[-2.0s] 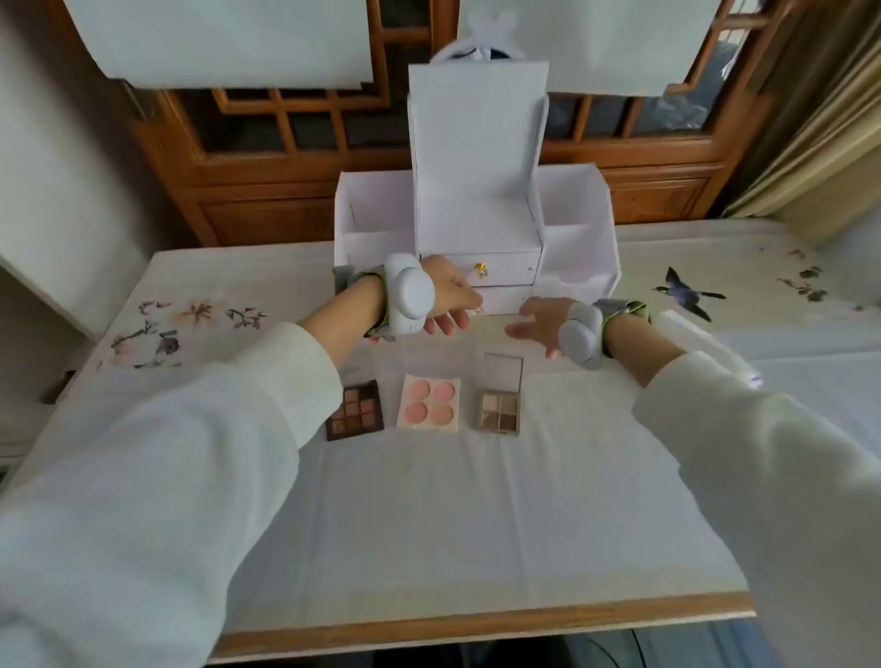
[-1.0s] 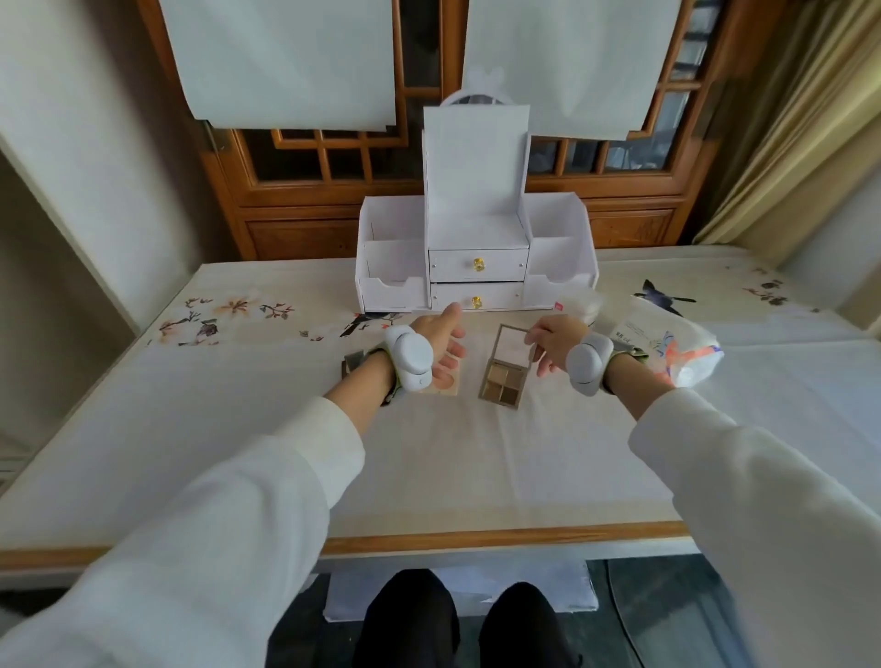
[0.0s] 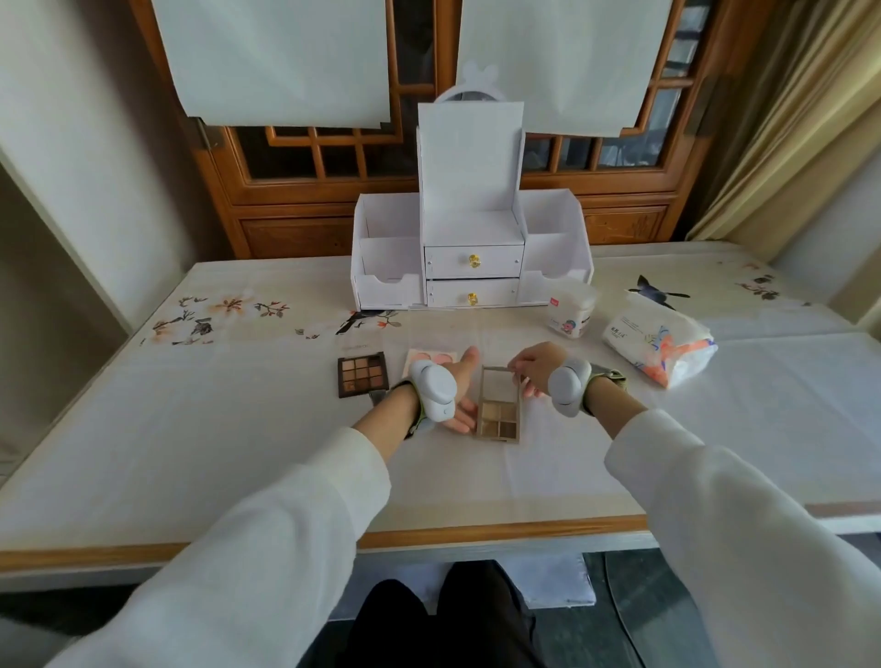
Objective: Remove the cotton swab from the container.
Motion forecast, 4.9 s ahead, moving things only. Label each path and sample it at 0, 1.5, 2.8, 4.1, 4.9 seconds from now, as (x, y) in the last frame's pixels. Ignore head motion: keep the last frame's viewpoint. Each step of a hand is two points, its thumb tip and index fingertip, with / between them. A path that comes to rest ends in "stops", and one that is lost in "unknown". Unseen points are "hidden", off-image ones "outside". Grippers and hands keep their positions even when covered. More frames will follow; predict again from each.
translucent plastic cotton swab container: (570, 310) (468, 324) (432, 348) (419, 357) (425, 358)
left hand: (480, 350)/(467, 386) (479, 342)/(457, 311) (438, 372)/(424, 294) (424, 374)/(403, 302) (430, 382)/(412, 314)
right hand: (522, 368)/(511, 374) (469, 326)/(478, 294) (454, 263)/(452, 316) (427, 321)/(433, 316) (493, 297)/(472, 298)

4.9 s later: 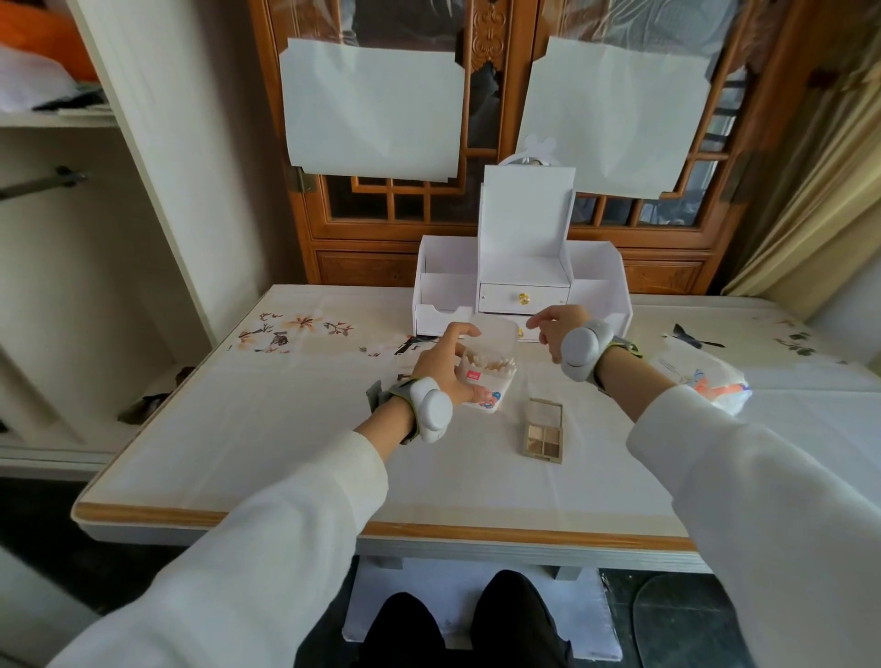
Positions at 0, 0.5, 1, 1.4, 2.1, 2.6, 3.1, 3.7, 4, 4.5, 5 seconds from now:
translucent plastic cotton swab container: (486, 376) (482, 371) (492, 370) (499, 362) (502, 359) (577, 351) (615, 343) stops
left hand: (489, 397)/(476, 337) (487, 388)/(463, 348) (499, 380)/(480, 349) (504, 371)/(487, 344) (508, 362)/(499, 325) (571, 363)/(550, 321) (584, 356)/(581, 342) (600, 339)/(602, 334) (605, 350)/(599, 352) (573, 358)/(573, 360) (535, 425)/(519, 425)
right hand: (547, 329)/(527, 329) (503, 328)/(504, 333) (508, 331)/(506, 334) (511, 352)/(511, 328) (512, 348)/(508, 323) (580, 355)/(589, 326) (614, 344)/(635, 325) (612, 359)/(666, 304) (573, 384)/(619, 316) (575, 370)/(566, 388) (565, 416)/(585, 423)

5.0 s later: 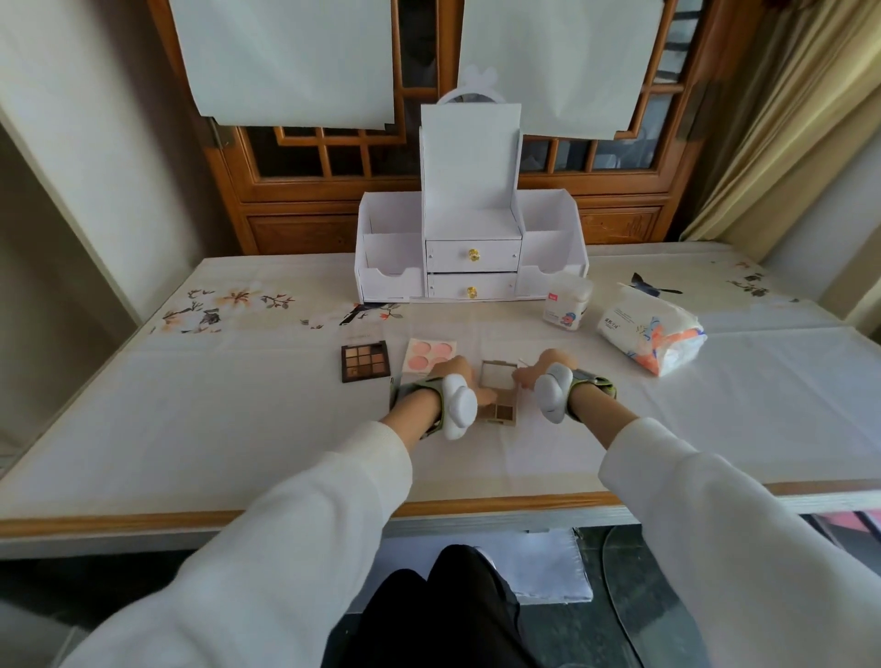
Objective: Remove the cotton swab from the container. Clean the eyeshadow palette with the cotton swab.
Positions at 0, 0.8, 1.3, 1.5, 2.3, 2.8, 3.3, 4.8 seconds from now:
gold four-color eyeshadow palette with clear lid: (498, 395) (498, 392) (496, 381) (489, 375) (439, 365) (415, 388) (419, 397) (405, 381)
wooden cotton swab: hidden (517, 363) (523, 351) (520, 352) (468, 342) (456, 356) (440, 375) (441, 398)
right hand: (519, 376)/(538, 381) (514, 378)/(532, 381) (516, 362)/(517, 375) (513, 363)/(513, 374) (460, 358)/(457, 373) (475, 363)/(457, 366) (465, 384)/(453, 383) (460, 375)/(446, 374)

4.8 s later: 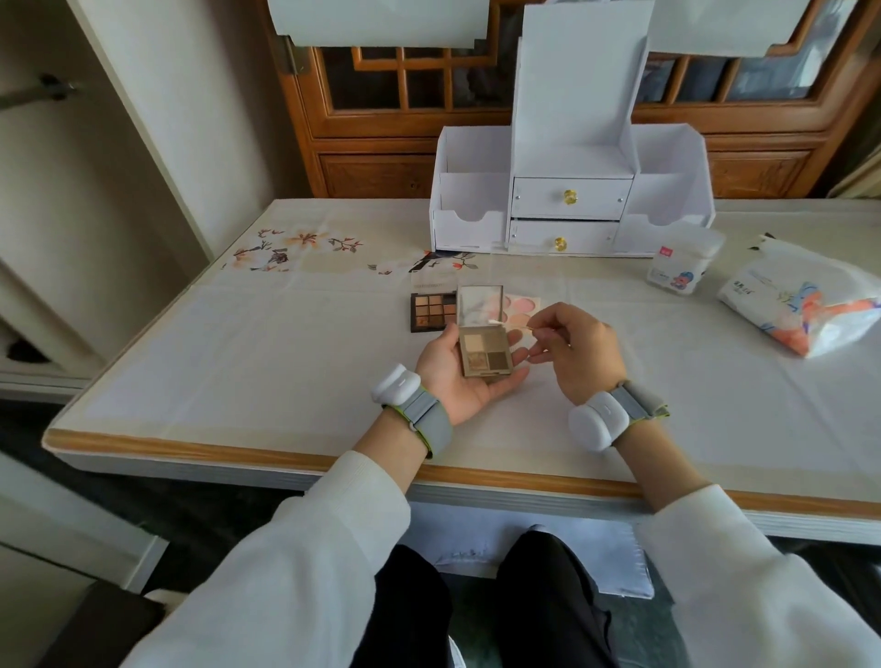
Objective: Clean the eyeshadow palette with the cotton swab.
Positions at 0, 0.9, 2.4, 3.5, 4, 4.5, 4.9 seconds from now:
gold four-color eyeshadow palette with clear lid: (483, 335) (496, 325) (495, 327) (504, 328) (502, 327) stops
wooden cotton swab: (524, 357) (544, 319) (516, 315) (529, 283) (530, 284) (529, 284) (511, 313)
left hand: (454, 324)/(506, 331) (469, 310)/(514, 316) (470, 307)/(508, 304) (480, 306)/(517, 306) stops
right hand: (550, 332)/(534, 329) (544, 309)/(532, 306) (537, 309)/(523, 309) (552, 287)/(543, 283) (555, 291)/(545, 287) (555, 292)/(544, 288) (542, 309)/(530, 308)

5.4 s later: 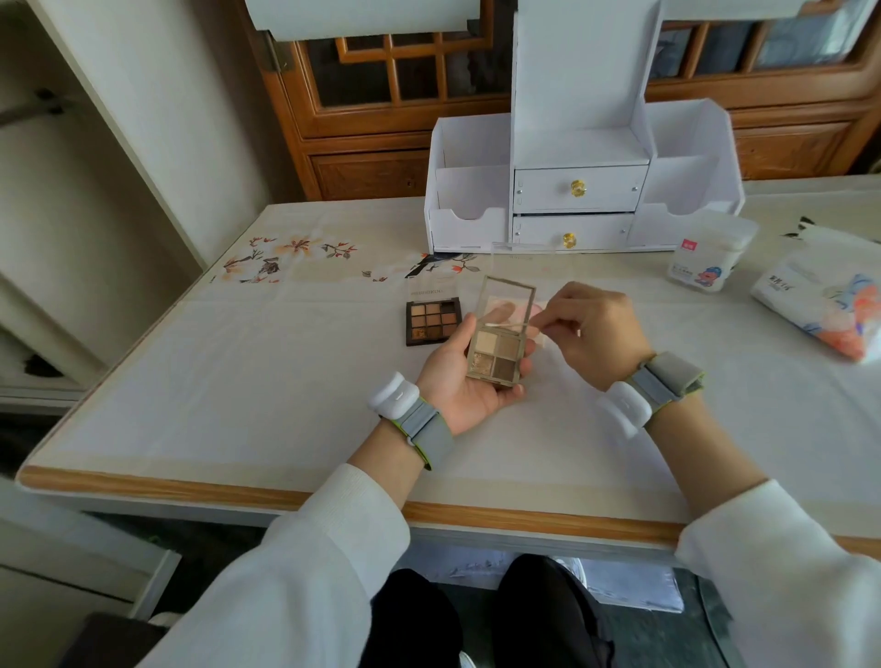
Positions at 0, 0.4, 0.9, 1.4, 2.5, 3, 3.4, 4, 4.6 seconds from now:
wooden cotton swab: (511, 325) (516, 323) (516, 324) (517, 321) (524, 298) (523, 300) (518, 322) (502, 322) (501, 325)
right hand: (551, 322)/(537, 323) (552, 319)/(540, 322) (553, 321)/(540, 322) (551, 319)/(538, 318) (555, 302)/(541, 296) (560, 307)/(542, 300) (555, 317)/(540, 315) (527, 324)/(525, 322) (528, 321)/(521, 325)

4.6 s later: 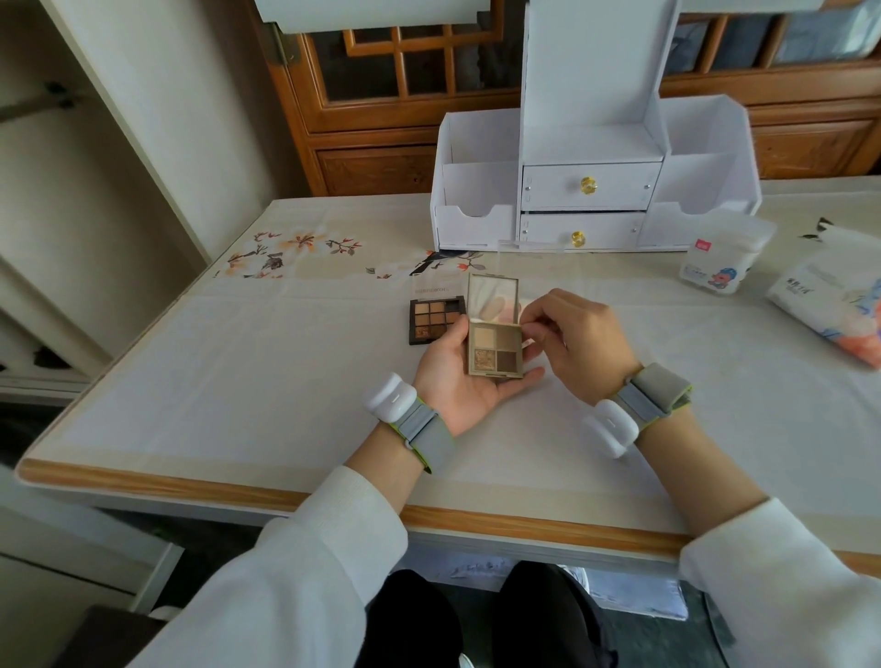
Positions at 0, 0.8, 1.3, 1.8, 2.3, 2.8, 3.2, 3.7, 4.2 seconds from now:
wooden cotton swab: (507, 325) (505, 326) (500, 326) (501, 330) (500, 327) (497, 338) (497, 334) (495, 346) (493, 353)
left hand: (471, 315)/(518, 316) (468, 312)/(506, 303) (469, 312)/(504, 303) (467, 312)/(503, 304) (467, 312)/(509, 307) (468, 312)/(508, 309) (466, 312)/(504, 306) (468, 311)/(510, 305) (471, 315)/(514, 314)
right hand: (534, 321)/(527, 325) (537, 320)/(526, 325) (535, 319)/(524, 328) (535, 322)/(524, 330) (536, 323)/(525, 331) (534, 328)/(522, 336) (529, 333)/(520, 336) (530, 339)/(522, 343) (528, 342)/(519, 351)

